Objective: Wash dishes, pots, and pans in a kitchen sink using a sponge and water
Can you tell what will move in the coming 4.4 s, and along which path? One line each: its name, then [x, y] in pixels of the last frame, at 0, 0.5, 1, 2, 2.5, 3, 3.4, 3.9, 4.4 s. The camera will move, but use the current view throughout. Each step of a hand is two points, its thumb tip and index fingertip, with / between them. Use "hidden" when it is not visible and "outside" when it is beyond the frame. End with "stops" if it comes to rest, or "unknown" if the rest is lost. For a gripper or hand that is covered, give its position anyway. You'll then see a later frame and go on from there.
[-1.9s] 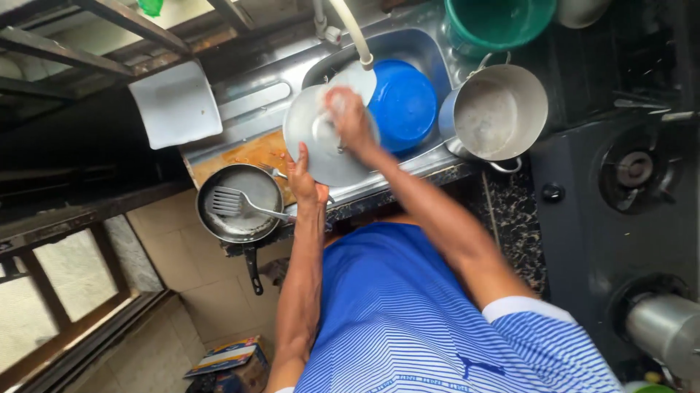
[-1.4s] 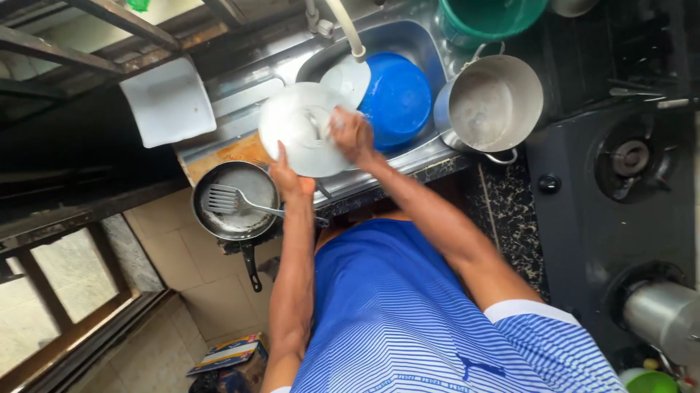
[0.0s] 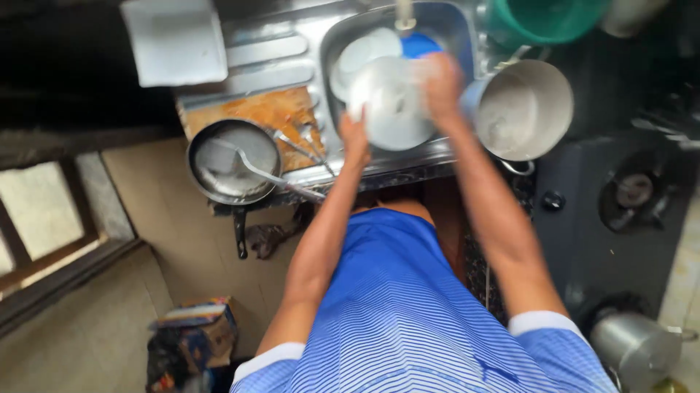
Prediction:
round metal pot lid: [394, 104] [428, 48] stops
white mesh sponge: [427, 72] [517, 115] [497, 120] [505, 119] [506, 105] [514, 119] [477, 108] [504, 117] [460, 96]
small metal utensil: [316, 148] [306, 133] [426, 118] [498, 90] [502, 100] [506, 108] [472, 101] [476, 98] hidden
left hand: [365, 105]/[364, 101] [317, 148]/[306, 144] [420, 126]/[421, 124] [476, 105]/[471, 125] [526, 91]/[505, 90] [418, 47]/[420, 62] [470, 89]/[474, 96] [471, 95]/[474, 107] [446, 112]/[441, 122]
right hand: [424, 68]/[421, 63] [480, 130]/[485, 107] [520, 98]/[507, 106] [532, 97]/[513, 105] [502, 97]/[506, 107] [508, 123]/[521, 119] [470, 113]/[488, 110] [538, 90]/[503, 92] [450, 91]/[453, 90]

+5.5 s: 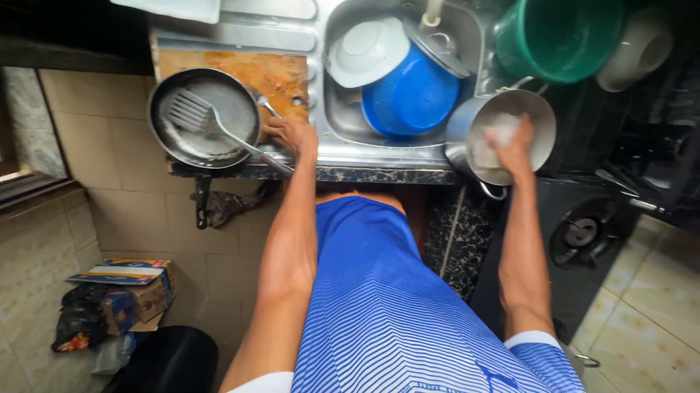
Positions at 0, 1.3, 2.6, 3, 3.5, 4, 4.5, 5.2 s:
white mesh sponge: [500, 136] [482, 144] [493, 132] [487, 130] [514, 136] [493, 116] [485, 119] [437, 116]
metal fork: [268, 108] hidden [494, 132] [494, 123] [494, 111] [484, 128] [523, 102] [412, 93]
left hand: [293, 117]/[274, 120] [472, 156]/[465, 163] [472, 138]/[466, 153] [467, 138]/[457, 149] [459, 123]/[450, 139] [463, 131]/[451, 144] [478, 127]/[475, 136] [384, 54]/[389, 55]
right hand: [485, 135]/[522, 117] [493, 123]/[487, 134] [526, 120]/[495, 117] [478, 117]/[478, 122] [521, 118]/[516, 124] [496, 99]/[486, 109] [487, 111]/[482, 110] [436, 127]/[439, 123]

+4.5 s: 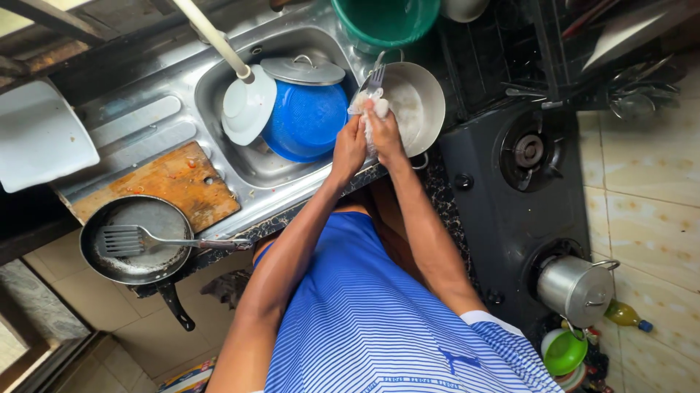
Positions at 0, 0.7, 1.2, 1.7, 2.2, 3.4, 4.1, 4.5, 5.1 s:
white mesh sponge: [367, 109] [329, 129] [403, 107] [389, 109] [379, 116] [396, 114] [398, 110] [391, 113] [391, 116]
metal fork: [373, 85] [298, 122] hidden hidden hidden hidden hidden hidden hidden
slotted metal spatula: [167, 241] [167, 241] [167, 241] [184, 236] [200, 251] [368, 143] [369, 145] [368, 141] [373, 146]
left hand: [365, 120]/[370, 127] [258, 103]/[264, 101] [217, 178]/[218, 175] [239, 227]/[231, 231] [230, 280]/[236, 292] [373, 159]/[363, 175] [375, 167]/[363, 176] [371, 161]/[362, 179] [378, 165]/[368, 180]
right hand: [362, 103]/[362, 102] [334, 137]/[335, 133] [387, 113]/[409, 82] [375, 114]/[384, 109] [373, 110]/[373, 117] [374, 119]/[370, 106] [385, 114]/[388, 97] [402, 120]/[400, 105] [383, 138]/[377, 118]

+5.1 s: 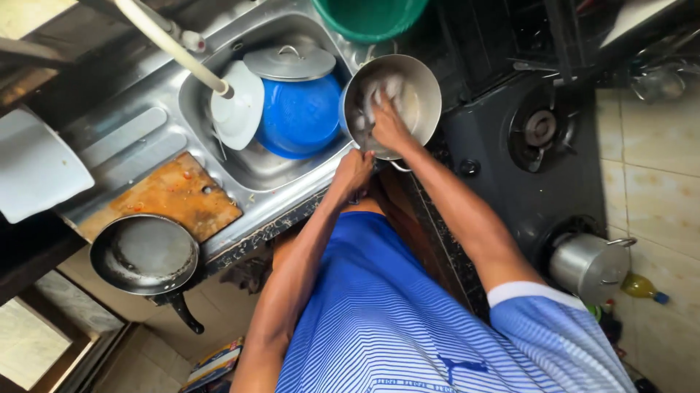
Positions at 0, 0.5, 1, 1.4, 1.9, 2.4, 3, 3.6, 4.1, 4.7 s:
white mesh sponge: [384, 95] [379, 96] [389, 96] [369, 84] [353, 130] [369, 71] [374, 97] [355, 113] [377, 106] [382, 95]
slotted metal spatula: [365, 133] [361, 134] [342, 152] [334, 146] [352, 157] [349, 156] [334, 117] [348, 159] [338, 171] [346, 120]
left hand: [372, 153]/[364, 169] [373, 160]/[364, 168] [332, 166]/[332, 177] [328, 163]/[335, 177] [353, 176]/[343, 175] [327, 197]/[318, 198] [331, 153]/[340, 165] [345, 184]/[344, 183] [324, 197]/[319, 219] [341, 149]/[342, 170]
right hand: [377, 120]/[369, 98] [377, 121]/[365, 89] [367, 116]/[365, 85] [362, 97]/[356, 84] [339, 129]/[354, 126] [385, 49]/[376, 64] [378, 75]/[373, 75] [378, 83]/[364, 94] [382, 58]/[384, 74] [389, 73]/[378, 89]

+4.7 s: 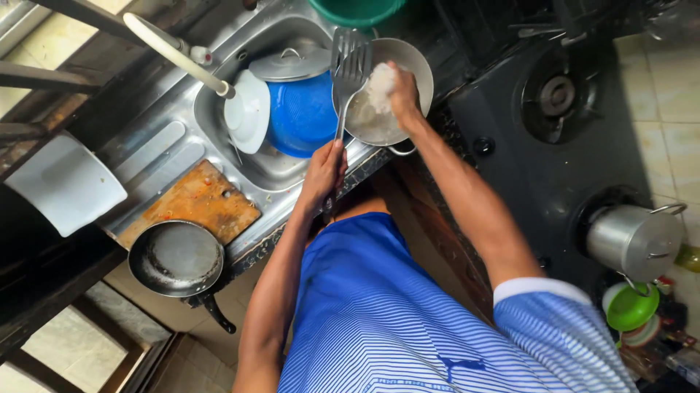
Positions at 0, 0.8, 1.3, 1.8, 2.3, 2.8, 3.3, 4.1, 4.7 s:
white mesh sponge: [381, 86] [340, 98] [350, 74] [312, 124] [324, 123] [402, 94] [388, 84] [377, 95] [237, 193]
slotted metal spatula: [342, 112] [343, 62] [345, 62] [319, 78] [320, 109] [261, 158] [254, 160] stops
black frying pan: [176, 259] [176, 259] [176, 259] [176, 259] [176, 259] [176, 259] [176, 259] [223, 230] [251, 169]
left hand: [340, 141]/[344, 162] [334, 125]/[343, 153] [339, 131]/[345, 152] [325, 143]/[309, 134] [308, 174]/[295, 160] [266, 200]/[278, 195] [267, 222]/[259, 216] [244, 289]/[244, 297] [265, 237]/[266, 244]
right hand: [384, 64]/[377, 82] [343, 80]/[342, 86] [345, 67]/[359, 70] [315, 126]/[322, 113] [314, 113]/[321, 111] [383, 79]/[393, 74] [384, 97]/[386, 61] [363, 112]/[361, 94] [253, 194]/[231, 175]

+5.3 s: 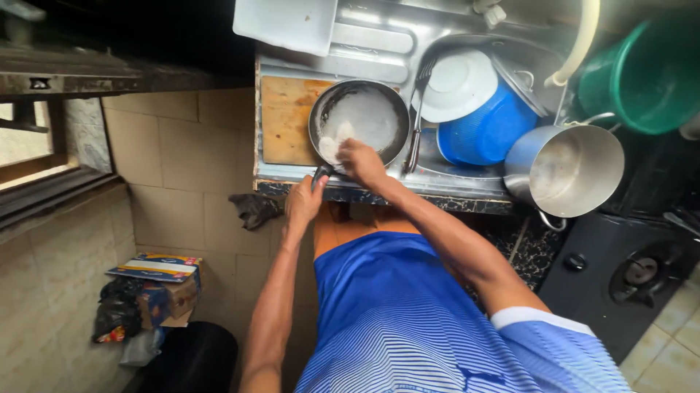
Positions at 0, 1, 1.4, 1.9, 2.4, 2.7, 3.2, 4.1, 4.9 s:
white mesh sponge: [335, 145] [344, 74] [324, 105] [326, 116] [371, 97] [320, 151] [369, 83] [382, 133] [469, 128]
black frying pan: [359, 127] [353, 122] [359, 123] [354, 120] [356, 128] [351, 129] [353, 125] [360, 127] [413, 135]
left hand: [326, 179]/[317, 189] [323, 178]/[305, 187] [328, 181]/[311, 191] [326, 182]/[312, 193] [328, 186]/[314, 196] [320, 181]/[306, 192] [325, 182]/[307, 192] [330, 184]/[316, 195] [364, 187]/[338, 188]
right hand: [341, 161]/[339, 159] [354, 108]/[346, 90] [328, 131]/[329, 130] [333, 137]/[334, 137] [370, 111]/[366, 105] [327, 160]/[321, 150] [363, 107]/[356, 85] [366, 153]/[374, 144] [483, 120]/[467, 120]

